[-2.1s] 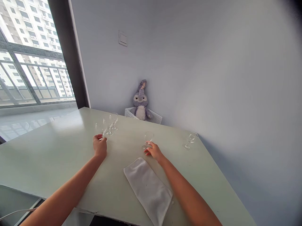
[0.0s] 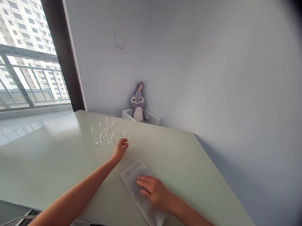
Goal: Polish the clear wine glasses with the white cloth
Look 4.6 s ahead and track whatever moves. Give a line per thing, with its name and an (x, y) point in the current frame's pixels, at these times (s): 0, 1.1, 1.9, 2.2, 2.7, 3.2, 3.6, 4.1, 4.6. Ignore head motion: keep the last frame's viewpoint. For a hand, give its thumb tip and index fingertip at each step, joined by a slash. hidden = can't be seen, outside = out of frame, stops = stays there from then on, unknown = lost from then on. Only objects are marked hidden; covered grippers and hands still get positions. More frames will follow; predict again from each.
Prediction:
white cloth: (142, 188) (193, 151) (177, 166) (177, 167) (176, 168) (142, 158) (146, 160) (148, 161) (149, 158)
clear wine glass: (122, 136) (120, 131) (120, 131) (120, 130) (137, 136) (141, 145) (142, 146) (147, 149) (146, 151)
left hand: (126, 143)/(126, 141) (132, 148)/(134, 145) (127, 132)/(115, 132) (122, 125)/(117, 128) (133, 132)/(135, 134) (140, 142)/(141, 141) (144, 146)/(144, 143) (147, 149)/(149, 144) (145, 148)/(149, 145)
right hand: (144, 190)/(136, 179) (185, 149)/(187, 146) (170, 167)/(169, 162) (169, 168)/(169, 164) (179, 161)/(178, 162) (147, 155)/(146, 148) (148, 158)/(145, 152) (152, 153)/(148, 154) (148, 157)/(146, 157)

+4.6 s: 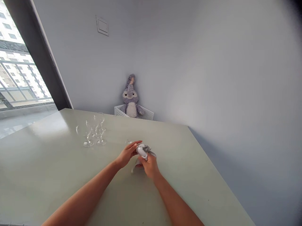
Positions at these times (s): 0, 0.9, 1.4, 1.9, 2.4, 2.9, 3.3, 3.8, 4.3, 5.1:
right hand: (141, 155)/(140, 154) (140, 158)/(139, 155) (147, 150)/(145, 153) (139, 157)/(138, 155) (144, 153)/(142, 152) stops

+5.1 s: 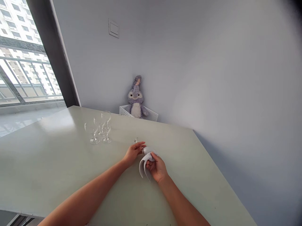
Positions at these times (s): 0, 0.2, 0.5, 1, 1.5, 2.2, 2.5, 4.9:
white cloth: (146, 161) (145, 160) (145, 161) (145, 160) (151, 160) (160, 140) (151, 142) (139, 173)
clear wine glass: (144, 149) (144, 150) (143, 150) (145, 148) (146, 150) (145, 145) (147, 150) (183, 136)
left hand: (143, 147)/(145, 143) (143, 147)/(144, 144) (143, 146)/(144, 146) (142, 144)/(145, 142) (144, 151)/(146, 150) (143, 149)/(141, 153) (147, 156)/(146, 157) (137, 145)/(136, 138)
right hand: (151, 152)/(150, 154) (151, 152)/(149, 154) (151, 152)/(150, 155) (146, 156)/(146, 155) (154, 151)/(153, 155) (157, 151)/(157, 141) (153, 143)/(153, 148) (174, 141)/(174, 139)

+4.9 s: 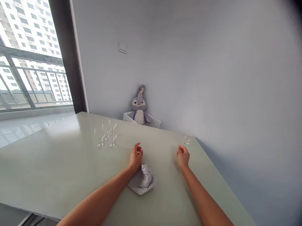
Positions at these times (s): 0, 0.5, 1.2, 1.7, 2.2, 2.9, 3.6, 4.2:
white cloth: (143, 180) (136, 175) (160, 162) (149, 163) (151, 168) (154, 162) (151, 163) (150, 165)
clear wine glass: (112, 138) (111, 138) (121, 139) (142, 153) (148, 159) (152, 152) (147, 154) (148, 154)
left hand: (141, 150)/(140, 144) (117, 140)/(108, 140) (127, 139)/(122, 138) (144, 156)/(144, 148) (149, 165)/(153, 153) (147, 155)/(150, 151) (145, 151)/(148, 150) (146, 151)/(147, 149)
right hand: (178, 148)/(177, 147) (138, 190)/(138, 183) (166, 155)/(162, 156) (158, 163)/(153, 160) (153, 165)/(151, 167) (161, 156)/(158, 158) (152, 165)/(150, 164) (155, 162)/(151, 165)

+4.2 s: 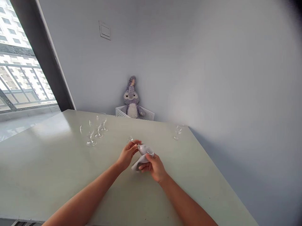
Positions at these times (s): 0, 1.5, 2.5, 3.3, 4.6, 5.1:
white cloth: (143, 158) (147, 155) (160, 144) (149, 150) (136, 173) (136, 173)
clear wine glass: (140, 148) (141, 151) (152, 155) (148, 141) (162, 133) (171, 130)
left hand: (137, 145)/(139, 142) (140, 148)/(140, 148) (149, 159)/(149, 156) (144, 151)/(145, 150) (139, 147)/(139, 144) (140, 147)/(140, 146)
right hand: (147, 154)/(144, 158) (151, 149)/(147, 148) (162, 147)/(159, 146) (146, 157)/(143, 152) (156, 138)/(154, 141) (167, 133)/(168, 132)

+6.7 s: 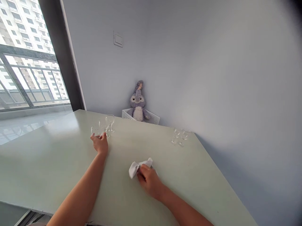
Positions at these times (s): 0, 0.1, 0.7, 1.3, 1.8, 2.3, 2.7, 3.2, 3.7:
white cloth: (140, 168) (148, 163) (164, 160) (151, 165) (158, 166) (159, 169) (154, 163) (154, 163) (154, 161)
clear wine glass: (97, 135) (97, 134) (141, 143) (146, 153) (149, 163) (151, 164) (149, 156) (148, 155) (149, 153)
left hand: (105, 133)/(95, 132) (106, 133)/(96, 132) (143, 148)/(139, 138) (146, 156)/(151, 147) (150, 162)/(146, 171) (150, 163)/(146, 171) (149, 161)/(149, 157) (148, 160)/(148, 159) (148, 158)/(147, 157)
right hand: (140, 172)/(139, 175) (150, 160)/(149, 162) (165, 149)/(165, 146) (152, 155)/(149, 158) (159, 168)/(157, 170) (159, 168)/(157, 169) (157, 160)/(154, 163) (155, 162)/(153, 163) (157, 159)/(153, 160)

